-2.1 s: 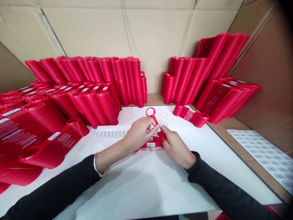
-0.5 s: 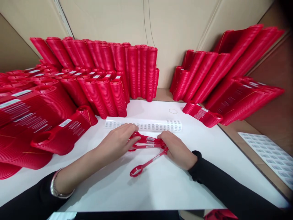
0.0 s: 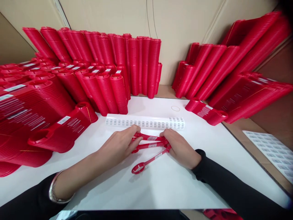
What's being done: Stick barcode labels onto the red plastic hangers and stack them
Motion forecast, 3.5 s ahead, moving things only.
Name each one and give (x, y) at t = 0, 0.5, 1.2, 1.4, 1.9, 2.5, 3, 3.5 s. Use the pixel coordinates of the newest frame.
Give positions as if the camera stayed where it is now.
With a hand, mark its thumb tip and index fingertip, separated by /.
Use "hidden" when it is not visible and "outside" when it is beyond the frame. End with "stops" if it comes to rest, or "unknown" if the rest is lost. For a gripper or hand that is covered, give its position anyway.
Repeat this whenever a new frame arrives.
small bunch of labelled red hangers: (149, 144) (152, 143) (148, 147) (148, 145) (153, 139) (153, 135) (214, 93) (210, 104)
left hand: (141, 138)/(139, 136) (147, 157)/(149, 134) (148, 153)/(149, 148) (150, 151)/(149, 143) (145, 146)/(148, 135) (153, 143)/(152, 136) (181, 102)/(178, 98) (184, 108)/(181, 107)
right hand: (168, 143)/(161, 141) (170, 141)/(163, 140) (158, 145)/(156, 149) (158, 145)/(158, 147) (168, 141)/(163, 135) (167, 137)/(161, 128) (212, 102)/(217, 104) (205, 110)/(211, 107)

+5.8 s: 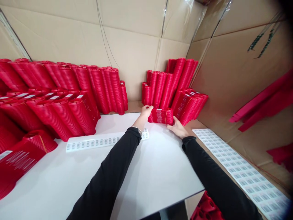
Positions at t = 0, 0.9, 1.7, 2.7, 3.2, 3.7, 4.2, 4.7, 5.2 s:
stack of labelled red hangers: (161, 116) (165, 114) (175, 111) (206, 82) (206, 85) (199, 84) (199, 86) (198, 85) (197, 90)
left hand: (153, 106)/(152, 108) (154, 102)/(156, 104) (151, 102)/(154, 103) (168, 99)/(173, 100) (171, 100)/(176, 101) (174, 100)/(178, 102) (175, 100)/(180, 103) (181, 100)/(185, 102) (178, 90)/(183, 91)

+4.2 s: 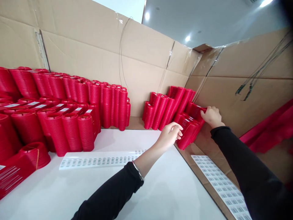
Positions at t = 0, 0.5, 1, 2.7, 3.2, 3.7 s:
left hand: (179, 128)/(182, 131) (184, 129)/(188, 132) (183, 122)/(188, 124) outside outside outside
right hand: (202, 111)/(205, 109) (201, 108)/(202, 110) (206, 104)/(203, 102) unknown

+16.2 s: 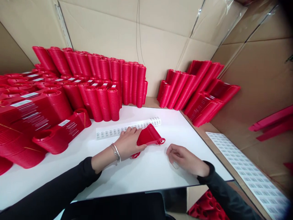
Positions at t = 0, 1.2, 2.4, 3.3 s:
thin rubber band: (174, 164) (181, 125) stops
left hand: (148, 145)/(145, 133) (142, 154)/(145, 134) (143, 152)/(142, 129) (141, 156)/(145, 134)
right hand: (172, 152)/(169, 153) (162, 155)/(157, 138) (156, 144)/(149, 137) (159, 161)/(156, 160)

